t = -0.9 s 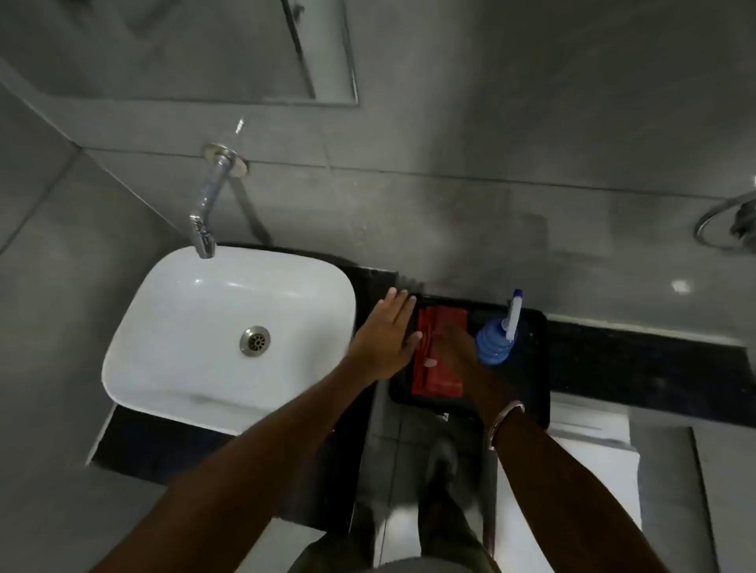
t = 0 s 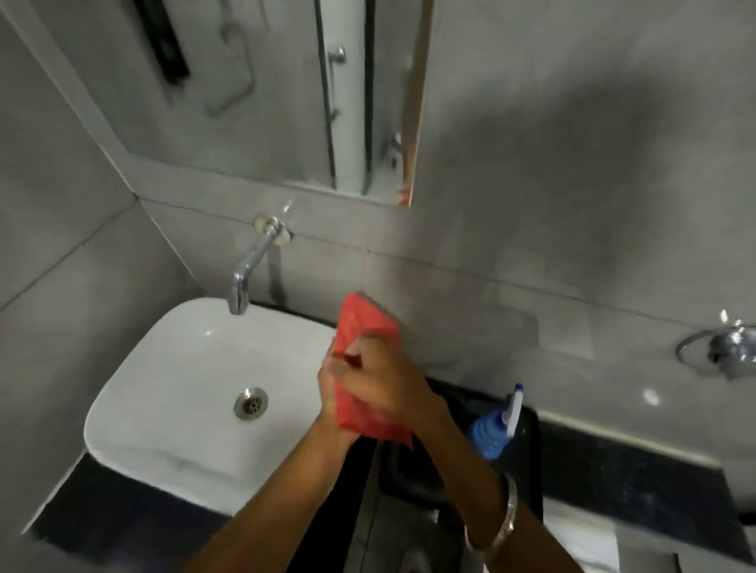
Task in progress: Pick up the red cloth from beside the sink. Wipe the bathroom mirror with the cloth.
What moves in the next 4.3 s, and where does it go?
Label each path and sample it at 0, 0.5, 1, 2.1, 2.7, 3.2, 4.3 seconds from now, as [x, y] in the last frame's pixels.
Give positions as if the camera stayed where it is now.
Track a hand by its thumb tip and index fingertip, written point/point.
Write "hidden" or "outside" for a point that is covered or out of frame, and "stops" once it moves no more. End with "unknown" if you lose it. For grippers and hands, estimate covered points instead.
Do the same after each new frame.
red cloth: [369, 369] outside outside outside outside [387, 157] hidden
right hand: [335, 357]/[348, 375] outside unknown

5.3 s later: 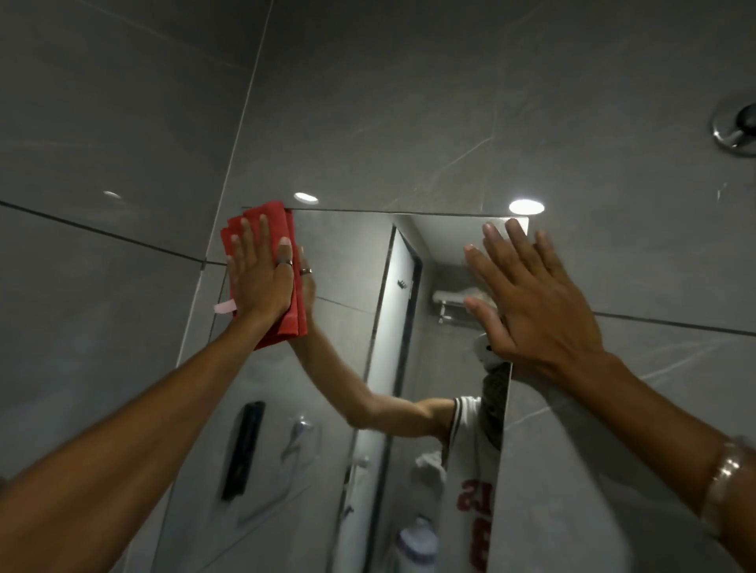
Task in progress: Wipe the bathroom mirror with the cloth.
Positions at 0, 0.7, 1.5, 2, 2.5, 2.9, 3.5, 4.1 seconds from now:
red cloth: [265, 274] [257, 254] [268, 312] [213, 477] outside outside outside [441, 302]
left hand: [281, 242]/[256, 218] [276, 226]/[260, 198] [293, 303]/[288, 262] [232, 457]/[217, 416] [282, 559]/[248, 518] outside outside [488, 298]/[475, 244]
right hand: [472, 298]/[478, 242] [501, 276]/[543, 225] [359, 254]/[354, 211] [348, 431]/[342, 371] [406, 548]/[395, 471] [477, 536]/[462, 457] [518, 513]/[507, 437] [547, 391]/[543, 331]

